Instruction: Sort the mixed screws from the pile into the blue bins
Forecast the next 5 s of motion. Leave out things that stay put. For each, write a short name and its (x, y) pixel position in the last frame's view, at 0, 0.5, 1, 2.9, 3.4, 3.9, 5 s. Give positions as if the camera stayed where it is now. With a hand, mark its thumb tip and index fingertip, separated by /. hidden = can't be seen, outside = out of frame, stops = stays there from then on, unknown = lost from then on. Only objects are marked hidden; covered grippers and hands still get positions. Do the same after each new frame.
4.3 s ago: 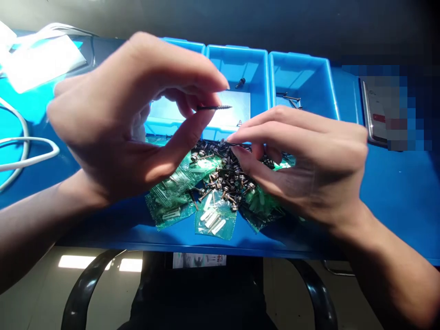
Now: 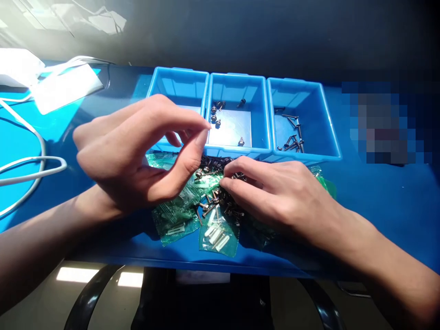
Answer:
right hand: (237, 183)/(228, 182) (233, 179)/(233, 181) (227, 199)/(221, 197) (246, 182)/(241, 180) (252, 172)/(251, 180) (303, 118)/(294, 112) unknown

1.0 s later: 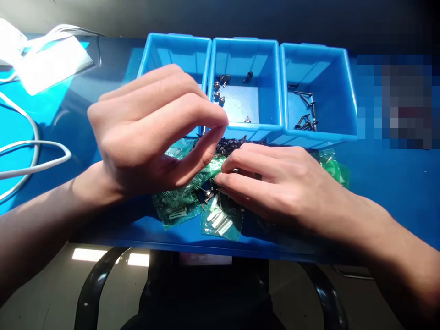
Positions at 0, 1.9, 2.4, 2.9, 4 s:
left hand: (220, 134)/(220, 130) (224, 174)/(241, 146) (225, 175)/(231, 145) (212, 136)/(231, 122) (214, 121)/(217, 121)
right hand: (231, 183)/(224, 182) (254, 161)/(250, 155) (262, 148)/(263, 154) (326, 85)/(314, 79) unknown

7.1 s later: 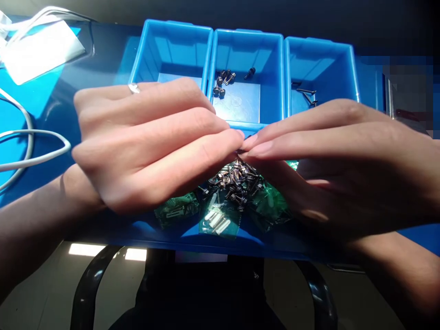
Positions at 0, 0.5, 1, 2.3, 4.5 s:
long thin black screw: (240, 151) (242, 151) (238, 139) (281, 82) hidden
left hand: (219, 182)/(248, 122) (207, 174)/(240, 140) (215, 165)/(242, 132) (193, 103)/(206, 105) (208, 133)/(213, 125)
right hand: (269, 177)/(238, 158) (234, 190)/(219, 154) unknown

